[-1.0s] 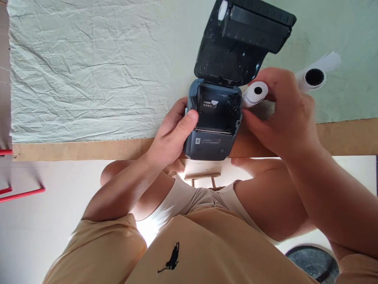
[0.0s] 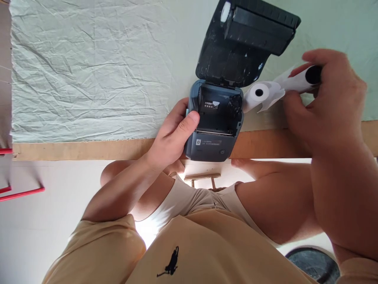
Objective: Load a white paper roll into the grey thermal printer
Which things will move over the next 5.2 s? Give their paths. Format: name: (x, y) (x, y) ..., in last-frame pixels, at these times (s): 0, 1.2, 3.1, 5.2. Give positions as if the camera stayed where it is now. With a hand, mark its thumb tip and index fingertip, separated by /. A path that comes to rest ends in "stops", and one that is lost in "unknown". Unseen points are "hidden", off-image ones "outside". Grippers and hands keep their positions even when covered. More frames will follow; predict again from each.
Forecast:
thin white paper roll with wide core: (301, 80) hidden (217, 144) (212, 119)
left hand: (196, 99)/(208, 110) (193, 109)/(205, 113) (215, 145)/(204, 117) (174, 105)/(204, 111)

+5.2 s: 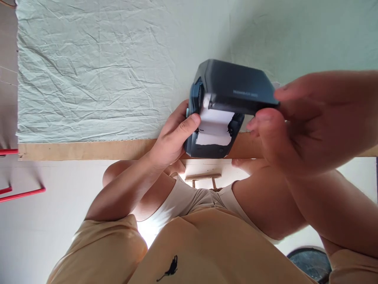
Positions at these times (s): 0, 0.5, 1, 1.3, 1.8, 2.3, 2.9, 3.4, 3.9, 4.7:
white paper roll with narrow core: (259, 97) (259, 97) (259, 97) (259, 97) (259, 97) (259, 97) (257, 96) (257, 101) (245, 108) (217, 124)
thin white paper roll with wide core: (216, 120) (218, 117) (224, 119) (224, 120) (278, 90) (322, 66) (314, 72) stops
left hand: (180, 107)/(207, 113) (196, 126)/(208, 118) (197, 126)/(207, 124) (202, 128)/(206, 127) (200, 120)/(212, 119) (199, 122)/(211, 118) (201, 119)/(211, 117) (197, 120)/(210, 115) (193, 121)/(210, 117) (200, 123)/(208, 122)
right hand: (256, 107)/(244, 109) (239, 102)/(231, 115) (230, 117)/(225, 118) (230, 124)/(225, 123) unknown

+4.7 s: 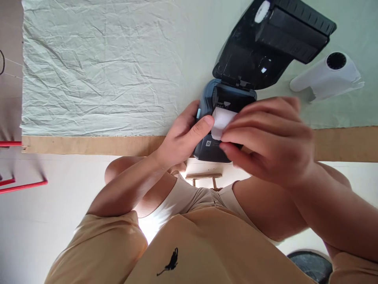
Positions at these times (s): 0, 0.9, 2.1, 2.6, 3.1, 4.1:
white paper roll with narrow core: (224, 122) (225, 124) (216, 144) (222, 132) (228, 121) (309, 83)
left hand: (207, 120)/(214, 120) (213, 156)/(202, 80) unknown
right hand: (225, 129)/(227, 141) (293, 107)/(307, 27) (224, 138)/(238, 75) (219, 139)/(235, 81) (250, 106)/(245, 110) (271, 86)/(279, 76)

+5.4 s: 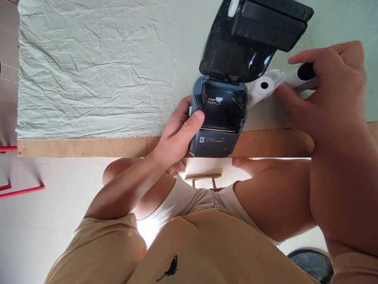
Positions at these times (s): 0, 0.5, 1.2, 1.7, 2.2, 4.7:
thin white paper roll with wide core: (300, 77) hidden (216, 118) (219, 114) (220, 120) (221, 118)
left hand: (195, 116)/(211, 108) (194, 115)/(211, 108) (202, 118)/(210, 109) (205, 148)/(206, 97) (208, 153)/(193, 80) (211, 115)/(212, 117)
right hand: (272, 95)/(279, 66) (251, 114)/(253, 87) (218, 122)/(209, 130) (231, 128)/(221, 128) unknown

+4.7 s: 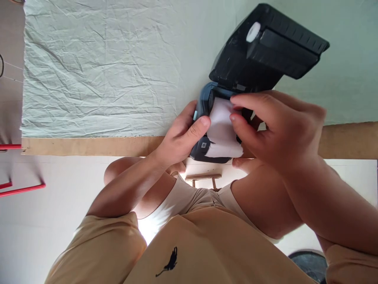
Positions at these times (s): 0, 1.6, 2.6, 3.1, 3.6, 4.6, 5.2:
white paper roll with narrow core: (264, 87) (264, 87) (261, 95) (263, 97) (261, 98) hidden (218, 120)
thin white paper roll with wide core: (223, 118) hidden (309, 78) stops
left hand: (213, 116)/(213, 117) (218, 91)/(213, 116) (207, 104)/(214, 115) (203, 108)/(214, 115) (205, 109)/(213, 114) (203, 114)/(213, 111) (201, 127)/(208, 95)

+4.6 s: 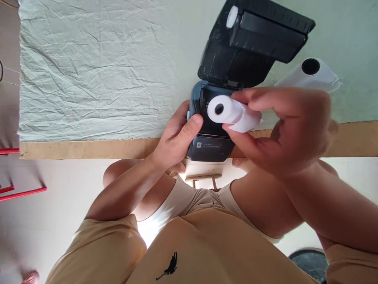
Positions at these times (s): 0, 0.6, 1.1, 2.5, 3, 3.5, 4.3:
grey thermal printer: (216, 121) (214, 121) (215, 120) (219, 118) (216, 119) (219, 117) (217, 131)
white paper roll with narrow core: hidden (214, 121) (218, 124) (213, 145) (211, 144) (217, 137) (226, 127)
left hand: (198, 116)/(210, 112) (197, 129)/(204, 95) (210, 140)/(194, 81) (193, 121)/(209, 90) unknown

